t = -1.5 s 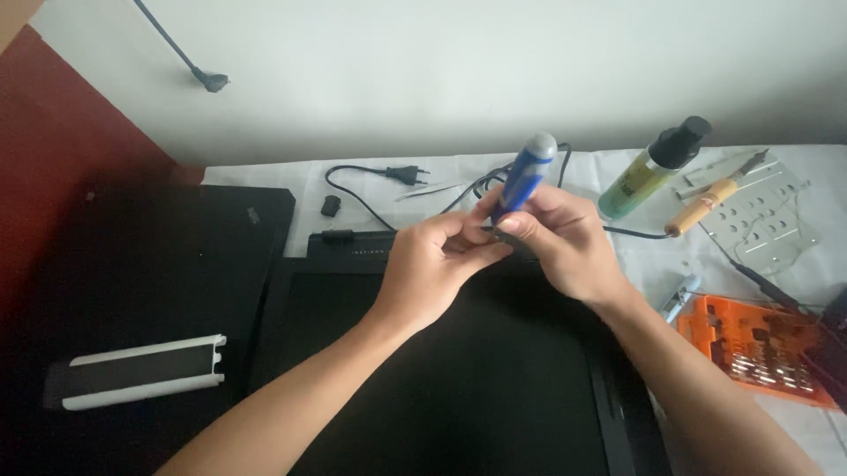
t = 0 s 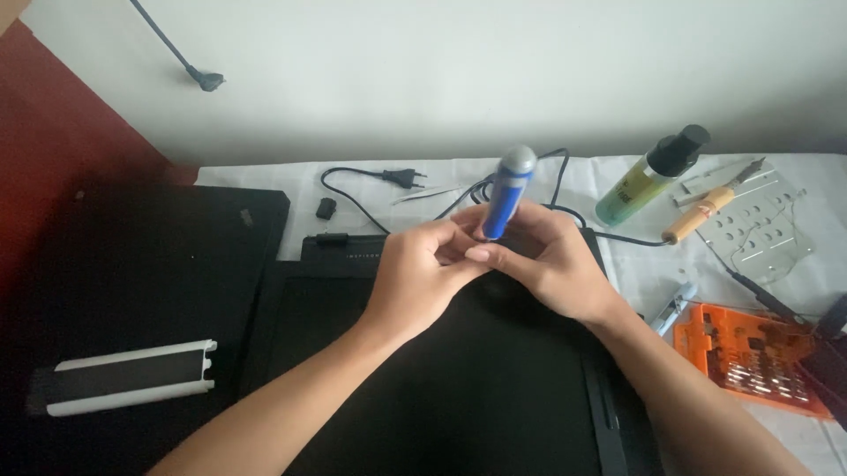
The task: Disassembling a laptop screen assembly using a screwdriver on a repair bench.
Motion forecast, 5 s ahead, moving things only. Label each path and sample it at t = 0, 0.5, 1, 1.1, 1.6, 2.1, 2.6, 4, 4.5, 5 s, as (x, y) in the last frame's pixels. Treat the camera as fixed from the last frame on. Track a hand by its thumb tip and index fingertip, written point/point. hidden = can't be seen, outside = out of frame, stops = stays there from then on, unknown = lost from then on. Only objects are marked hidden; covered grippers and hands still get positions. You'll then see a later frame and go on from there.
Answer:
blue and grey screwdriver: (502, 212) (483, 203) (483, 193) (466, 186) (445, 167) (469, 178) (488, 190) (493, 185) (471, 167) (400, 212)
left hand: (502, 251)/(483, 256) (498, 254)/(478, 252) (493, 248)/(482, 252) (484, 244)/(474, 250) (472, 231)/(465, 234) (484, 241)/(477, 240) (491, 253)/(484, 251) (492, 247)/(489, 242) (480, 231)/(479, 222) (408, 273)/(410, 264)
right hand: (463, 260)/(460, 241) (464, 256)/(467, 237) (486, 231)/(478, 214) (500, 204)/(482, 218) (466, 266)/(477, 271) (482, 286)/(479, 269) (490, 275)/(472, 233) (494, 216)/(470, 210) (478, 272)/(474, 273) (468, 263)/(464, 255)

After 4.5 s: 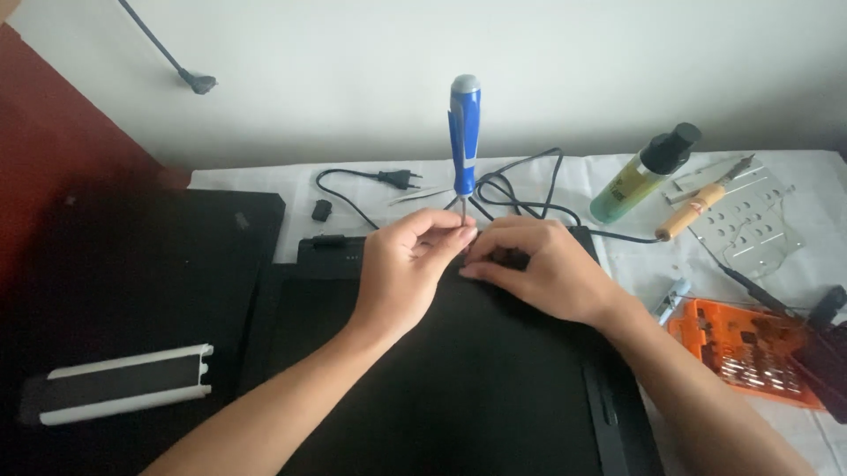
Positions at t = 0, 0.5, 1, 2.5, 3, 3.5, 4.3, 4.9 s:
blue and grey screwdriver: (464, 165) (395, 211) (337, 220) (362, 198) (368, 194) (370, 199) (372, 196) (353, 198)
left hand: (475, 229)/(474, 220) (403, 272)/(406, 263) (388, 278)/(389, 274) (375, 244)/(369, 243) (385, 240)/(365, 242) (373, 243)/(371, 236) (366, 239)/(368, 229) (363, 239)/(361, 236)
right hand: (473, 270)/(470, 271) (463, 262)/(459, 254) (697, 311)/(694, 293) (349, 216)/(344, 201) (359, 237)/(364, 211) (347, 238)/(343, 207) (348, 237)/(342, 213) (343, 275)/(347, 233)

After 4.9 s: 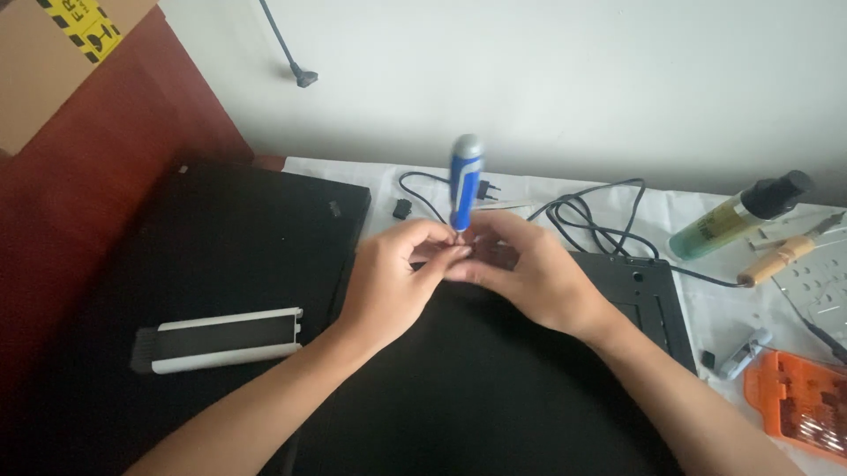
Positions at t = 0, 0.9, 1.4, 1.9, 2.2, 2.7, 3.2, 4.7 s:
blue and grey screwdriver: (462, 204) (433, 182) (441, 180) (450, 187) (441, 196) (457, 195) (467, 218) (459, 207)
left hand: (466, 244)/(462, 241) (453, 236)/(449, 233) (458, 237)/(454, 234) (465, 243)/(463, 238) (463, 243)/(458, 236) (467, 246)/(460, 242) (479, 256)/(457, 251) (470, 249)/(460, 246)
right hand: (443, 275)/(445, 236) (459, 273)/(456, 271) (463, 269)/(455, 264) (474, 259)/(458, 251) (476, 257)/(459, 250) (477, 252)/(458, 245) (474, 228)/(464, 231) (470, 271)/(459, 256)

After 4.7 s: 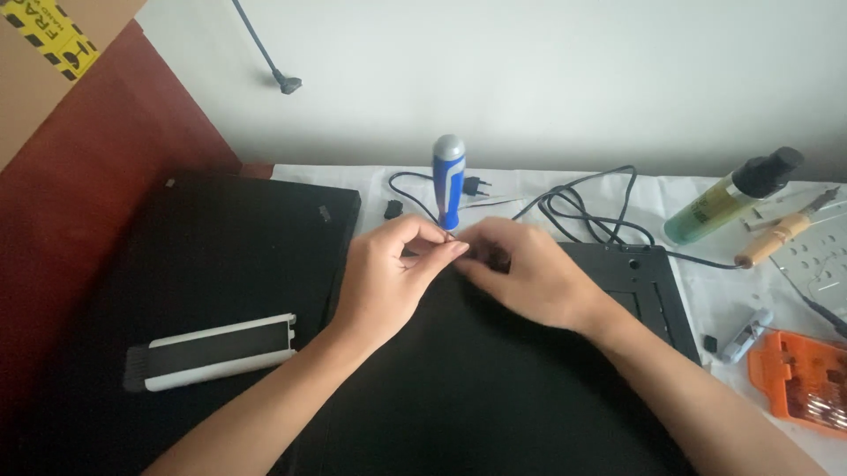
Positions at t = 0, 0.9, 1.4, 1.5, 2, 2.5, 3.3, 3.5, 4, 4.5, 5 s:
blue and grey screwdriver: (449, 204) (436, 200) (453, 200) (461, 205) (467, 205) (449, 208) (417, 205) (412, 206) (433, 221) (366, 166) (356, 178)
black Dell laptop screen assembly: (494, 387) (494, 387) (494, 387) (494, 387) (494, 387) (494, 387) (505, 391) (515, 386) (523, 380) stops
left hand: (462, 246)/(452, 243) (466, 244)/(446, 242) (467, 239)/(459, 227) (463, 241)/(461, 231) (470, 247)/(461, 240) (465, 245)/(445, 245) (450, 242)/(435, 233) (454, 246)/(436, 237) (471, 268)/(459, 265) (408, 208)/(402, 193) (380, 212)/(379, 208)
right hand: (463, 268)/(452, 253) (454, 268)/(448, 263) (452, 262)/(438, 262) (447, 261)/(431, 260) (447, 257)/(437, 258) (447, 262)/(438, 259) (493, 281)/(494, 283) (490, 281)/(496, 278) (723, 323)/(718, 316) (807, 381)/(787, 350) (421, 221)/(414, 206)

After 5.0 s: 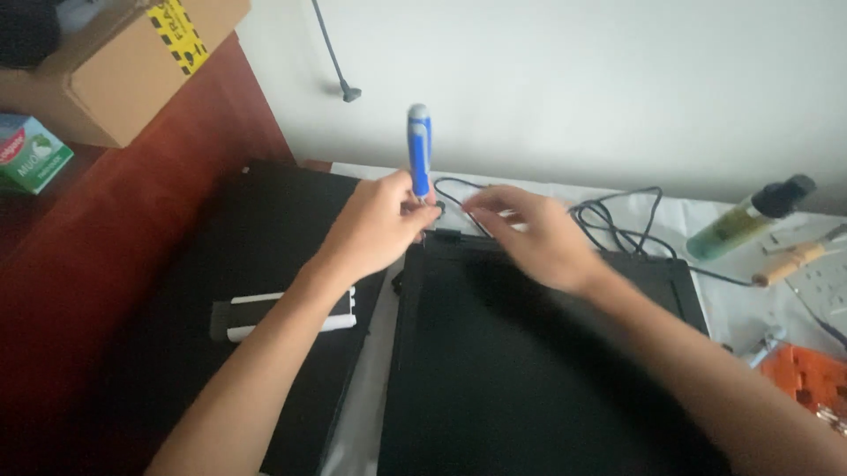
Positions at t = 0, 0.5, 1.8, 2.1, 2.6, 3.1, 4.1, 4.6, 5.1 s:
blue and grey screwdriver: (420, 175) (424, 182) (436, 184) (426, 188) (421, 192) (432, 185) (416, 186) (419, 185) (407, 188)
left hand: (438, 205)/(435, 202) (441, 209)/(433, 209) (425, 193)/(437, 140) (427, 194)/(432, 171) (436, 203)/(454, 201) (437, 203)/(447, 182) (453, 206)/(435, 202) (433, 217)/(430, 214) (434, 220)/(428, 222)
right hand: (474, 215)/(465, 203) (459, 187)/(438, 183) (429, 219)/(422, 211) (423, 229)/(419, 228) (425, 228)/(417, 226) (423, 231)/(409, 228) (413, 245)/(416, 229) (427, 235)/(415, 236) (428, 237)/(417, 244)

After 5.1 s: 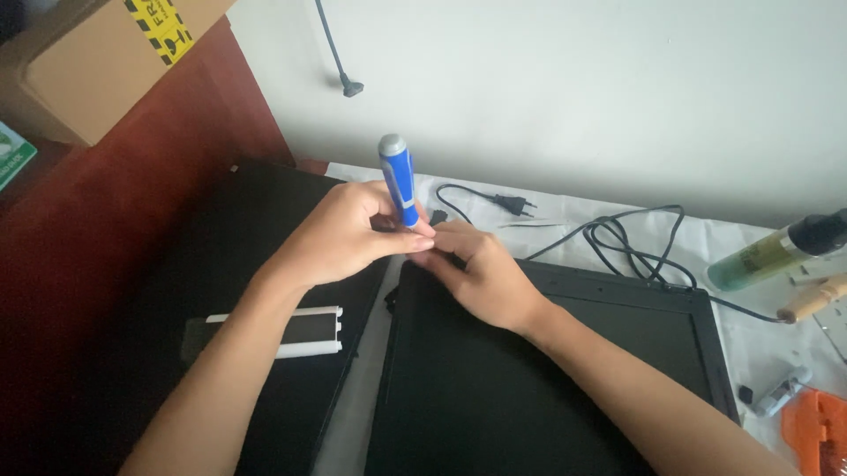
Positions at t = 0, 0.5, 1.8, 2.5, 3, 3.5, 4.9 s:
blue and grey screwdriver: (404, 201) (405, 196) (392, 202) (393, 181) (402, 185) (404, 183) (410, 193)
left hand: (432, 238)/(426, 239) (430, 245)/(428, 237) (420, 227)/(407, 242) (415, 217)/(402, 226) (420, 219)/(408, 230) (422, 217)/(412, 225) (431, 227)/(414, 231)

